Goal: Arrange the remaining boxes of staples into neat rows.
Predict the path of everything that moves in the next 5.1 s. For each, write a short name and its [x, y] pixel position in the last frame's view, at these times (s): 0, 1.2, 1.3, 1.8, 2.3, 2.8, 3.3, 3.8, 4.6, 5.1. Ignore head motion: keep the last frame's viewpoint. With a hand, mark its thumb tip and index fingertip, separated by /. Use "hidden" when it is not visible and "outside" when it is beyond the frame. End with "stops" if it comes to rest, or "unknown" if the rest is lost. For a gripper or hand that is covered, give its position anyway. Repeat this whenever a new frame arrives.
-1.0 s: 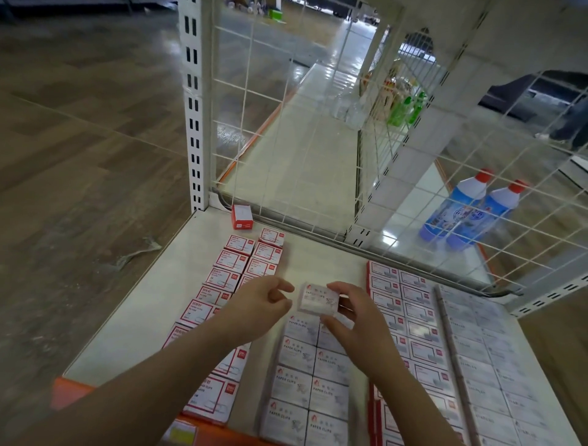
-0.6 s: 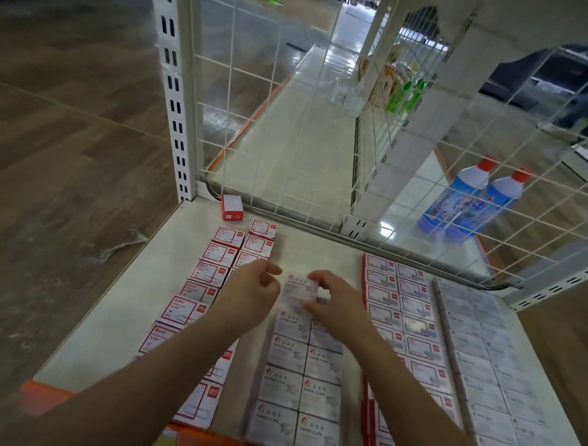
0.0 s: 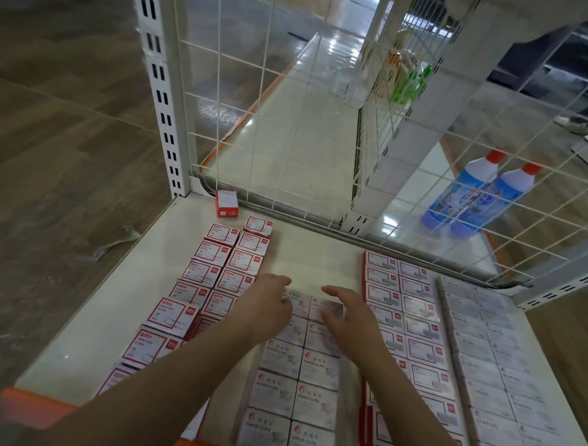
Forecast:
red and white staples box: [227, 203] [227, 203] [227, 203] [225, 201] [226, 203] [214, 217] [229, 269] [225, 266] [217, 281] [218, 258]
left hand: [290, 289]/[292, 266] [188, 247]/[183, 231] [172, 249]/[165, 233] [156, 244]/[150, 265] [157, 247]/[155, 259] [163, 238]/[165, 217] [214, 264]/[217, 248] [202, 254]/[203, 264] [203, 260]/[207, 262] [196, 263]/[204, 253]
right hand: [318, 303]/[320, 278] [273, 256]/[276, 241] [257, 239]/[259, 233] [220, 204]/[231, 201] [217, 202]/[232, 195] [219, 212]/[223, 203] [244, 255]/[237, 268] [242, 273]/[237, 267] [222, 268]/[218, 260] [220, 275]/[226, 238]

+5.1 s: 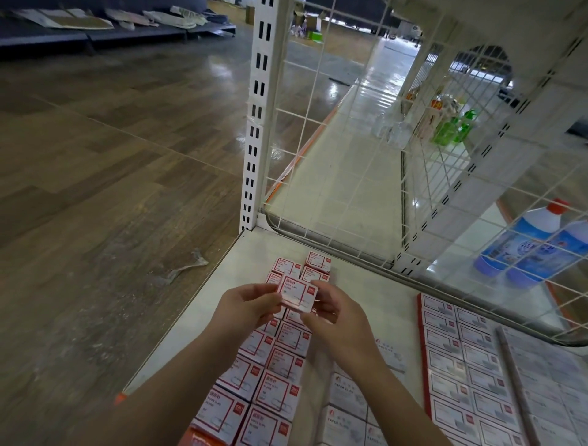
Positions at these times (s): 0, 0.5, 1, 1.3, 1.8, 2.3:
red and white staples box: [298, 293] [302, 300] [309, 289] [312, 262] [286, 246] [292, 249]
left hand: [279, 296]/[283, 287] [286, 306]/[286, 286] [286, 291]/[282, 271] [292, 291]/[292, 269] [287, 288]/[286, 263] [288, 272]/[284, 247]
right hand: [299, 309]/[305, 275] [305, 311]/[311, 277] [310, 300]/[315, 280] [310, 270]/[316, 257] [292, 250]/[295, 242] [309, 262]/[307, 255]

